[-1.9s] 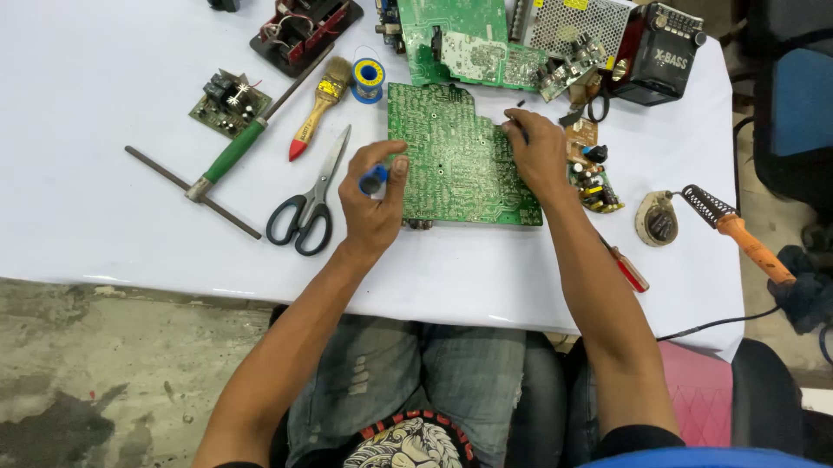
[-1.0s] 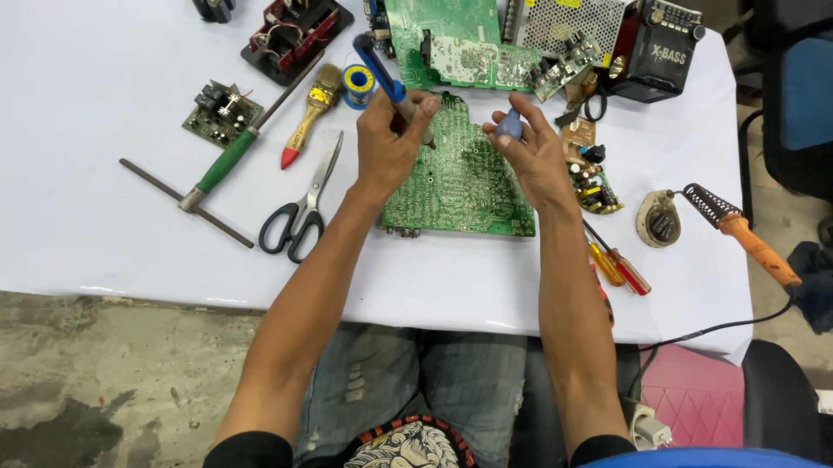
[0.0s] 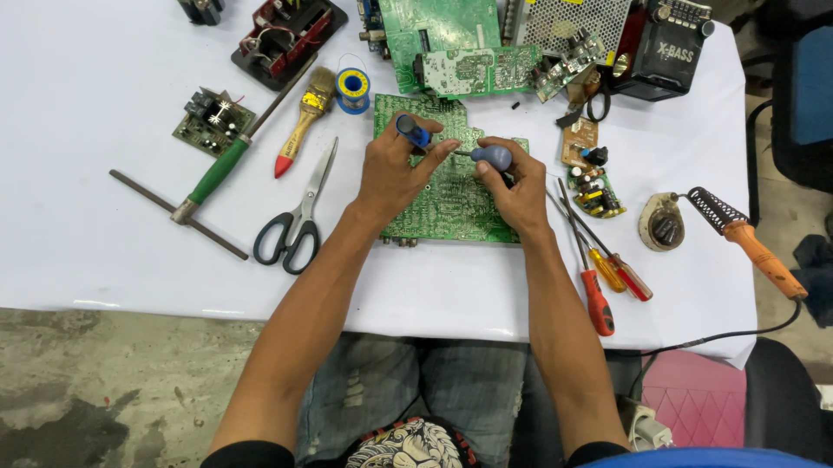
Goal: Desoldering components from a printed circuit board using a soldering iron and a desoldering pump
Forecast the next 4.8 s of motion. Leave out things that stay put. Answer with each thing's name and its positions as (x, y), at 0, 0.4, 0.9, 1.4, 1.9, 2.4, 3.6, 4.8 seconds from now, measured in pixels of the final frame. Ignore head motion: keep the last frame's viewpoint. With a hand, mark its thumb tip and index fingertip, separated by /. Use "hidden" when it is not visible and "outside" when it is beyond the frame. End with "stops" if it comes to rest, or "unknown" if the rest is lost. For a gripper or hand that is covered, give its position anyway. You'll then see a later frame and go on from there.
left hand: (451, 142)/(438, 130) (453, 141)/(438, 128) (450, 147)/(439, 136) (452, 149)/(443, 137) (456, 154)/(445, 142) (458, 157)/(447, 146) (450, 142)/(436, 137) (448, 140)/(432, 133)
right hand: (481, 162)/(482, 138) (485, 158)/(487, 137) (488, 155)/(487, 140) (492, 153)/(490, 143) (497, 153)/(491, 147) (503, 148)/(497, 147) (499, 153)/(492, 147) (493, 154)/(487, 147)

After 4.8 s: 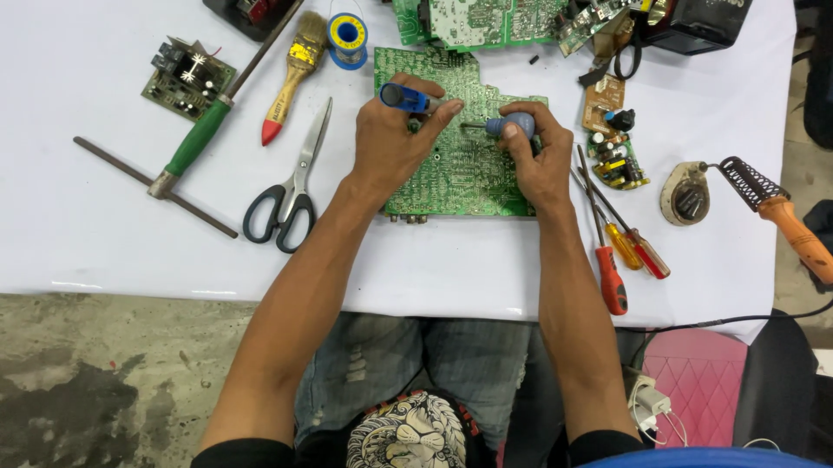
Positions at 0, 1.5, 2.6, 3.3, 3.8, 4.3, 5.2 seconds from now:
blue and silver desoldering pump: (413, 101) (417, 110) (439, 126) (444, 128) (436, 124) (441, 133) (441, 135)
screwdriver with grey-blue handle: (505, 126) (531, 129) (536, 143) (534, 146) (539, 139) (538, 147) (542, 155)
left hand: (458, 106)/(440, 97) (469, 124)/(454, 115) (482, 138)/(471, 125) (483, 143)/(471, 129) (481, 141)/(467, 127) (481, 141)/(470, 126) (486, 153)/(476, 139)
right hand: (509, 123)/(502, 113) (535, 125)/(530, 118) (545, 142)/(534, 132) (545, 141)/(533, 137) (550, 138)/(541, 128) (548, 142)/(537, 138) (550, 144)/(535, 147)

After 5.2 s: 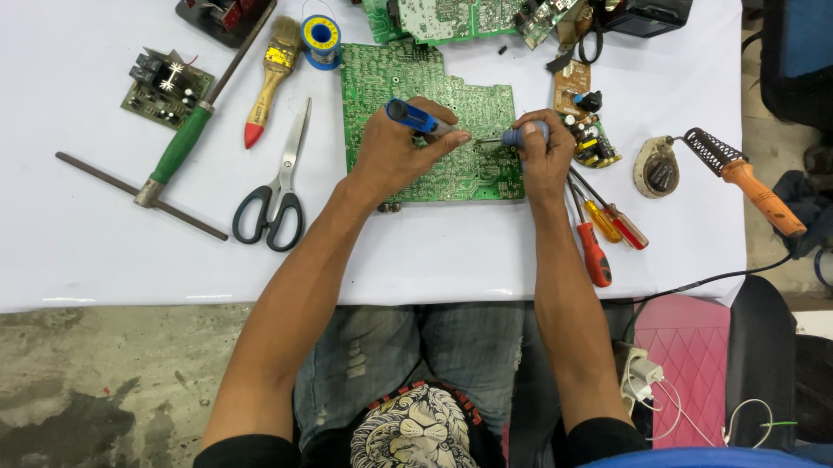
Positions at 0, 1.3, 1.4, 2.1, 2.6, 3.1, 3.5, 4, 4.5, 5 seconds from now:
blue and silver desoldering pump: (420, 121) (419, 114) (418, 112) (384, 91) (368, 87) (357, 103) (354, 103) (354, 99) stops
screwdriver with grey-blue handle: (519, 135) (507, 133) (508, 131) (485, 135) (474, 114) (455, 99) (450, 113) (444, 113) (452, 106) (438, 116)
left hand: (465, 134)/(454, 122) (461, 129)/(448, 116) (460, 128)/(445, 114) (430, 125)/(427, 108) (420, 118)/(419, 103) (407, 110)/(394, 103) (402, 100)/(387, 100) (402, 102)/(383, 98) (398, 96)/(379, 102) (393, 94)/(372, 100)
right hand: (526, 124)/(512, 128) (517, 122)/(505, 118) (518, 119)/(507, 113) (485, 138)/(487, 119) (475, 111)/(474, 96) (454, 91)/(455, 82) (443, 113)/(447, 94) (442, 114)/(446, 97) (453, 105)/(456, 90) (435, 119)/(437, 96)

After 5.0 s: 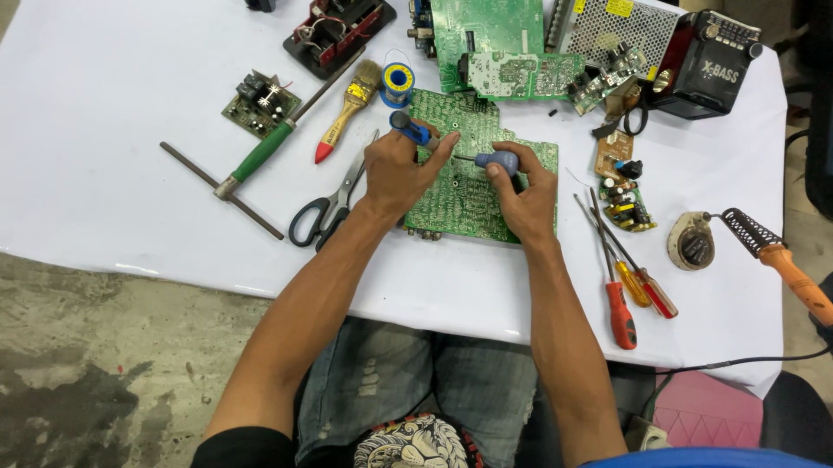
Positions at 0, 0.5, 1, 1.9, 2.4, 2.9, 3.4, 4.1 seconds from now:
screwdriver with grey-blue handle: (491, 161) (498, 155) (508, 146) (496, 152) (495, 153) (498, 161) stops
right hand: (487, 164)/(493, 144) (499, 157)/(506, 139) (503, 152)/(516, 133) (489, 160)/(500, 136) (492, 161)/(499, 138) (495, 160)/(498, 147) stops

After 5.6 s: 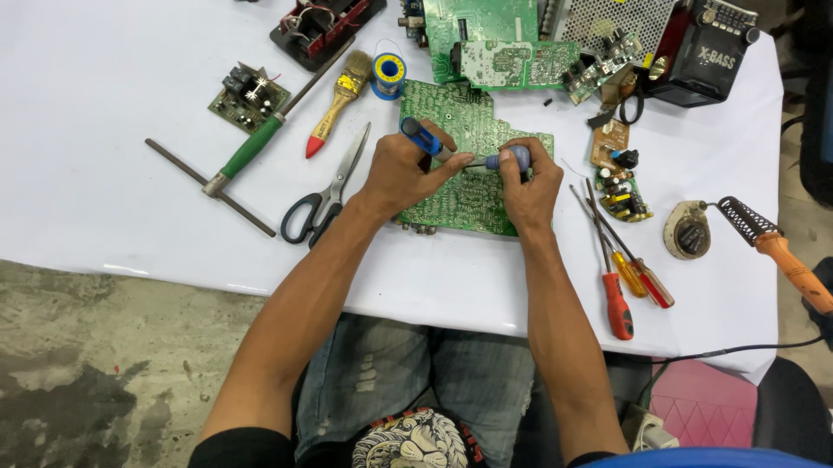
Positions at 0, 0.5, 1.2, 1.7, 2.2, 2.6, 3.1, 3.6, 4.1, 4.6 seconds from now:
blue and silver desoldering pump: (427, 140) (423, 138) (420, 144) (419, 132) (415, 129) (415, 126) (414, 123) (417, 131) (403, 117) (397, 115)
screwdriver with grey-blue handle: (502, 160) (505, 159) (504, 163) (497, 158) (489, 154) (485, 155) (479, 156) (475, 160) (476, 152) (468, 159)
left hand: (471, 157)/(453, 151) (469, 157)/(452, 151) (469, 153)/(453, 149) (466, 150)/(446, 144) (460, 141)/(440, 139) (457, 138)/(438, 138) (453, 131)/(430, 136) (449, 127)/(427, 135) (436, 121)/(418, 130) (433, 117)/(414, 122)
right hand: (504, 149)/(502, 147) (509, 148)/(507, 146) (507, 151)/(501, 149) (496, 153)/(494, 140) (487, 155)/(488, 134) (481, 159)/(484, 134) (475, 166)/(479, 141) (471, 170)/(474, 144) (476, 163)/(481, 133) (468, 171)/(474, 139)

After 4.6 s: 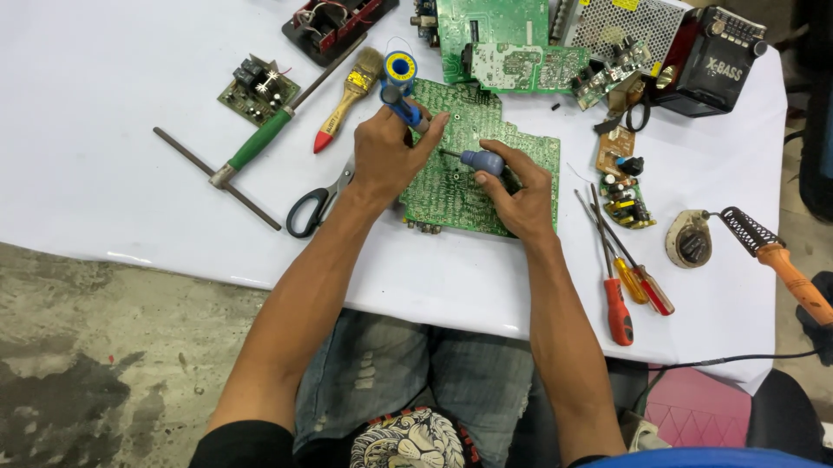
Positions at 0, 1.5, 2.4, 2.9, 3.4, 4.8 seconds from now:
blue and silver desoldering pump: (407, 113) (420, 125) (420, 125) (418, 115) (425, 116) (426, 117)
screwdriver with grey-blue handle: (476, 160) (501, 144) (493, 152) (491, 155) (486, 165) (489, 171)
left hand: (443, 117)/(424, 121) (460, 130)/(444, 126) (460, 129)/(443, 130) (456, 128)/(437, 132) (459, 139)/(440, 144) (458, 141)/(432, 145)
right hand: (476, 172)/(483, 141) (499, 151)/(511, 130) (486, 162)/(496, 136) (491, 158)/(494, 136) (488, 169)/(487, 151) (487, 171)/(484, 157)

